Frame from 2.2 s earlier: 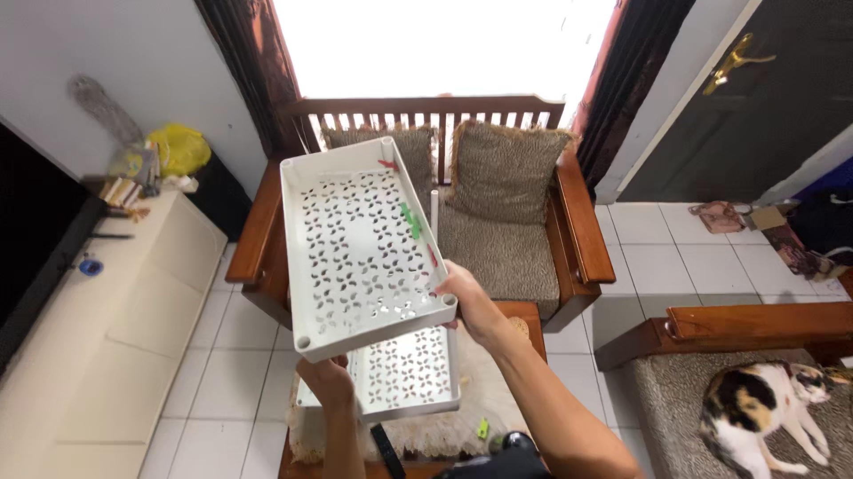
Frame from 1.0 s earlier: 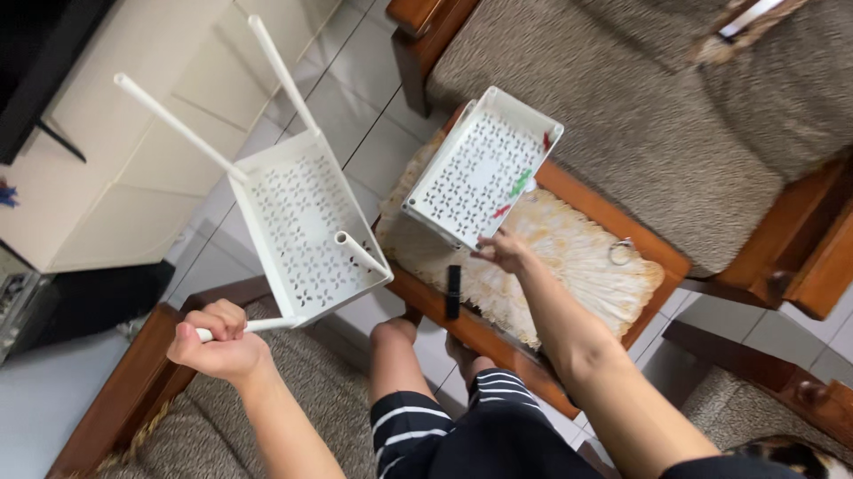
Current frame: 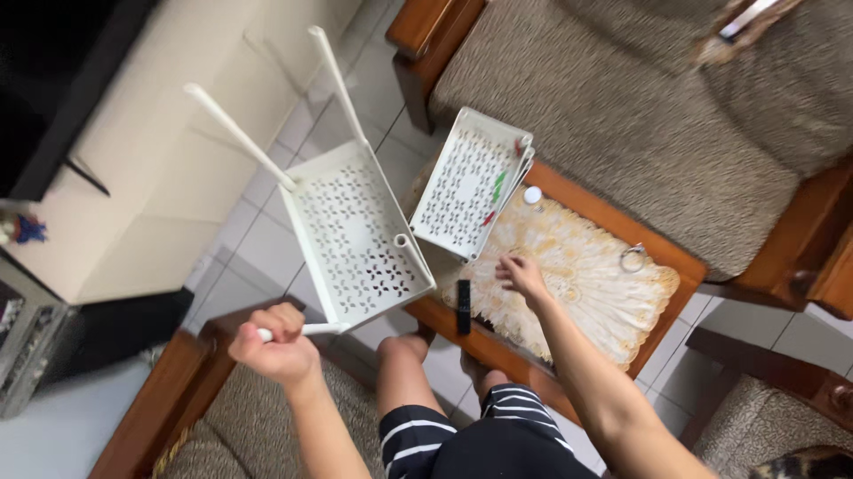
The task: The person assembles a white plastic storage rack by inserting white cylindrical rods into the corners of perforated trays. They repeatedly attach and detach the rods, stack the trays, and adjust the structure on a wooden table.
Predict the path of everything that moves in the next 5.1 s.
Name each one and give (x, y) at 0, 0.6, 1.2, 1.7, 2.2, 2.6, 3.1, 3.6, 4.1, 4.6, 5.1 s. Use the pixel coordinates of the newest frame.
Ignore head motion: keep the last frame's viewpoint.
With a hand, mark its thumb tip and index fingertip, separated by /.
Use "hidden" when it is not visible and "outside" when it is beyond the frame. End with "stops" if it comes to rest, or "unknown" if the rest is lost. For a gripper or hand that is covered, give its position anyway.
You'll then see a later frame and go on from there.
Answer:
plain white perforated tray: (356, 236) (558, 298) (647, 313) (608, 297) (605, 301) (665, 345) (506, 284) (338, 274) (333, 290) (378, 281) (530, 337)
white plastic rod: (416, 262) (616, 379) (681, 363) (703, 332) (759, 402) (829, 423) outside (533, 309) (473, 216) hidden hidden
white plastic rod: (339, 84) (724, 158) outside (852, 259) outside outside (688, 249) (349, 115) (354, 144) (449, 142) (719, 382)
white plastic rod: (241, 137) (570, 120) (821, 145) (760, 151) (771, 170) outside (619, 147) (251, 141) (246, 161) (340, 126) (692, 242)
white plastic rod: (301, 330) (470, 382) (550, 233) (590, 190) (577, 192) (608, 188) (397, 233) (197, 364) (196, 387) (234, 333) (417, 224)
left hand: (243, 325)/(267, 344) (457, 367)/(461, 369) (604, 381)/(571, 336) (578, 335)/(539, 296) (579, 336)/(561, 307) (569, 331)/(571, 317) (443, 328)/(448, 317) (340, 362)/(333, 336) (333, 378)/(318, 351) (356, 365)/(351, 336) (423, 330)/(437, 316)
right hand: (504, 257)/(501, 263) (585, 322)/(590, 306) (632, 361)/(635, 342) (772, 397)/(714, 375) (835, 401)/(741, 384) outside/(809, 402) outside (528, 283)/(519, 293) (467, 216)/(473, 209) (517, 218)/(498, 227) (632, 314)/(612, 300)

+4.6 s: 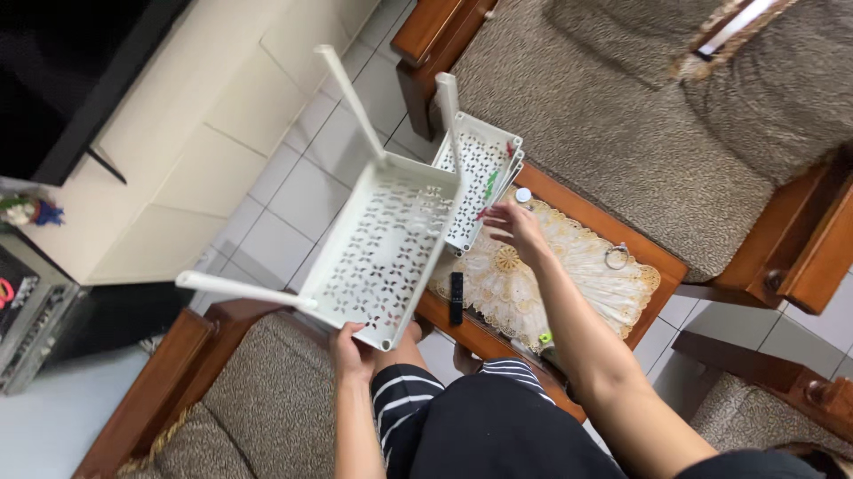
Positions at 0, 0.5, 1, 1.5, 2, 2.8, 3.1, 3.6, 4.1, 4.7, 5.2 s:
plain white perforated tray: (381, 250) (521, 303) (576, 268) (577, 275) (536, 238) (599, 272) (549, 292) (366, 251) (320, 312) (420, 247) (556, 254)
white plastic rod: (450, 122) (702, 352) (572, 282) (577, 249) (606, 250) (654, 313) outside (584, 262) (483, 197) hidden hidden
white plastic rod: (352, 104) (666, 212) (723, 277) (728, 268) (734, 254) (756, 289) (650, 340) (404, 222) (355, 287) (504, 248) (728, 246)
white plastic rod: (247, 290) (419, 195) (649, 120) (658, 140) (625, 108) (709, 142) (657, 159) (291, 80) (213, 172) (397, 67) (682, 120)
left hand: (359, 325)/(354, 302) (422, 292)/(436, 283) (535, 298)/(523, 260) (528, 279)/(522, 246) (522, 271)/(524, 252) (531, 290)/(541, 270) (492, 307)/(498, 298) (348, 323)/(334, 302) (315, 385)/(296, 369) (388, 314)/(381, 296) (480, 256)/(487, 233)
right hand: (511, 197)/(494, 207) (614, 283)/(597, 273) (600, 325)/(607, 316) (605, 325)/(598, 313) (636, 300)/(592, 289) (662, 238)/(609, 286) outside (589, 239)/(579, 240) (506, 178)/(498, 191) (577, 227)/(556, 231) (742, 267)/(683, 273)

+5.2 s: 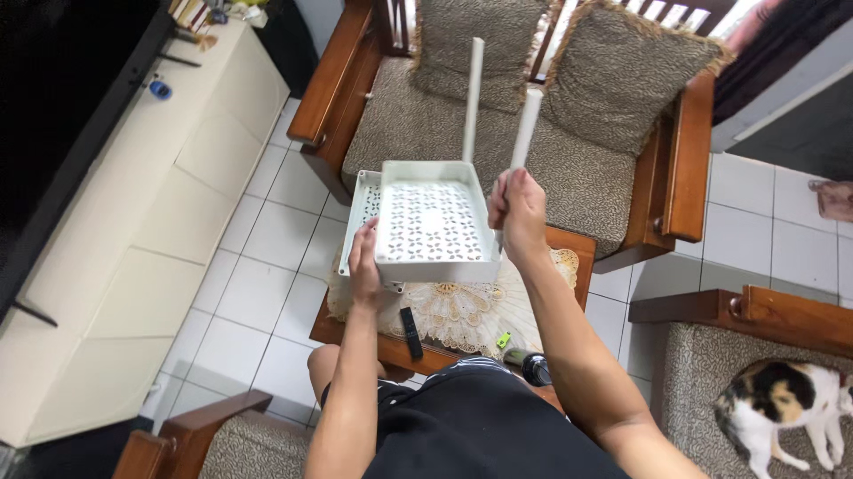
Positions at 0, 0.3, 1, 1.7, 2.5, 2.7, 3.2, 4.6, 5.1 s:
plain white perforated tray: (435, 221) (446, 227) (490, 237) (297, 269) (291, 280) (317, 258) (379, 240) (316, 294) (306, 290)
white plastic rod: (518, 162) (520, 158) (505, 150) (447, 244) (416, 197) (440, 197) (440, 197) (446, 195) hidden
white plastic rod: (472, 100) (543, 110) (615, 158) (305, 141) (292, 155) (334, 139) (415, 129) (308, 175) (315, 167)
left hand: (374, 236)/(380, 223) (499, 285)/(468, 252) (487, 282)/(460, 278) (322, 294)/(302, 316) (312, 309)/(293, 329) (335, 290)/(313, 311) (381, 274)/(359, 286) (326, 350)/(314, 351) (316, 345)/(304, 348)
right hand: (525, 169)/(503, 192) (523, 159)/(502, 187) (524, 114)/(515, 170) (448, 228)/(441, 228) (445, 195)/(429, 212) (490, 207)/(466, 222) (541, 276)/(526, 288) (440, 259)/(440, 257) (388, 237)/(382, 253)

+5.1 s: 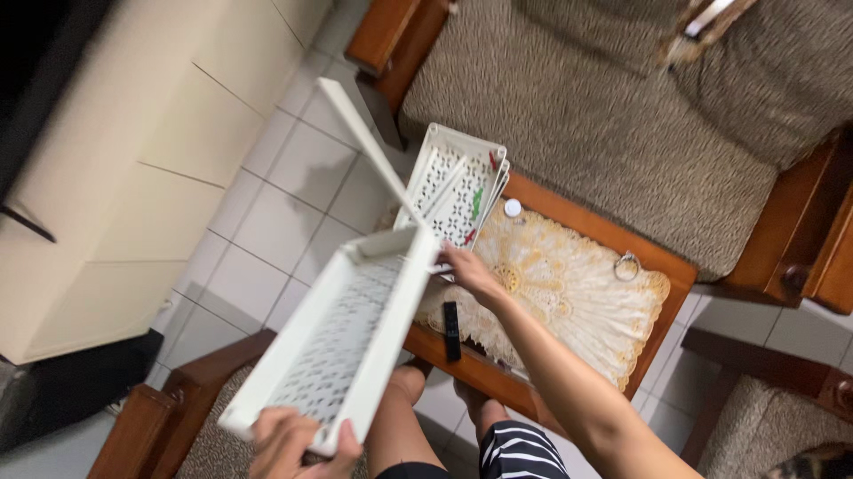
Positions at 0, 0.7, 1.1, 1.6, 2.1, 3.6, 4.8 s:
plain white perforated tray: (336, 339) (436, 299) (431, 270) (464, 272) (539, 279) (299, 292) (315, 287)
white plastic rod: (372, 152) (624, 370) (573, 341) (554, 301) (472, 390) (470, 367) (439, 222)
left hand: (341, 432)/(323, 437) (405, 362)/(395, 334) (466, 338)/(422, 307) (472, 304)/(451, 276) (483, 335)/(492, 315) (252, 362)/(255, 321) (281, 332)/(273, 305)
right hand: (447, 244)/(433, 258) (551, 368)/(555, 315) (568, 345)/(550, 322) (556, 286)/(512, 310) (489, 360)/(508, 406) (473, 350)/(462, 358) (425, 240)/(430, 244)

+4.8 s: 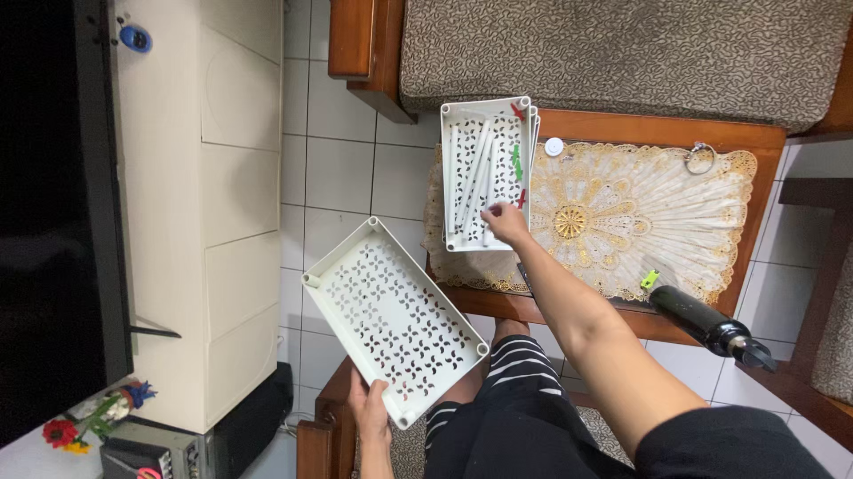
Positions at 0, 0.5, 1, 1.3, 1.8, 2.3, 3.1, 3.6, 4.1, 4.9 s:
plain white perforated tray: (395, 321) (442, 286) (480, 238) (483, 197) (497, 173) (468, 188) stops
left hand: (385, 383)/(363, 355) (411, 323)/(398, 298) (433, 290)/(430, 268) (449, 250)/(445, 233) (464, 241)/(439, 213) (474, 319)/(459, 312) (550, 440)/(541, 416) (668, 470)/(617, 432) (795, 474)/(705, 436) outside/(758, 426)
right hand: (481, 214)/(487, 214) (501, 289)/(488, 301) (526, 267)/(527, 267) (537, 227)/(534, 235) (536, 214)/(544, 206) (571, 287)/(577, 299) (591, 415)/(595, 401) (702, 434)/(701, 403) (787, 432)/(782, 392) (824, 401)/(825, 350)

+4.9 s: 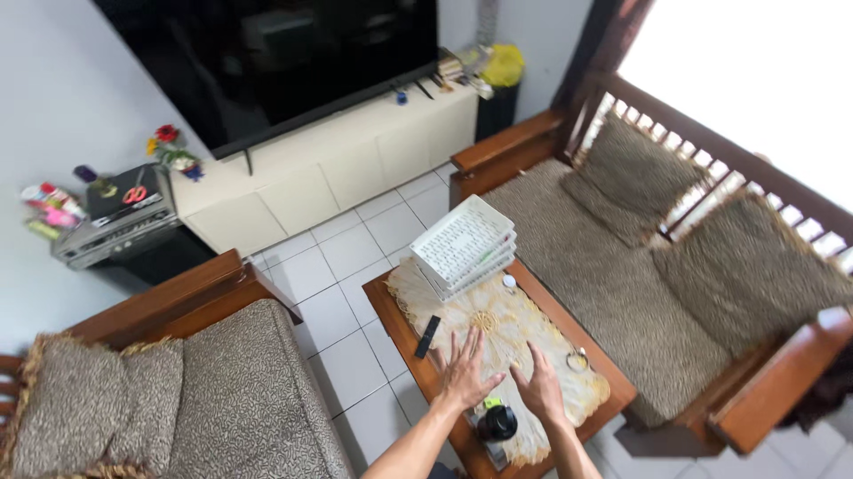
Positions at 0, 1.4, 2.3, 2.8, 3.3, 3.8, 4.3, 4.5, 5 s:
plain white perforated tray: (462, 239) (462, 239) (462, 239) (462, 239) (477, 247) (477, 249) (436, 229) (410, 226) (406, 217)
left hand: (506, 379)/(480, 328) (420, 295)/(409, 264) (404, 293)/(402, 286) (405, 282)/(399, 282) (430, 276)/(424, 267) (434, 267)/(429, 266) (392, 258)/(392, 258) (370, 263)/(368, 260) (366, 260)/(362, 256)
right hand: (513, 367)/(531, 341) (430, 295)/(448, 283) (449, 308)/(450, 315) (454, 351)/(450, 361) (457, 319)/(459, 327) (466, 303)/(464, 307) (456, 302)/(453, 307) (456, 301)/(456, 307) (460, 268)/(458, 277)

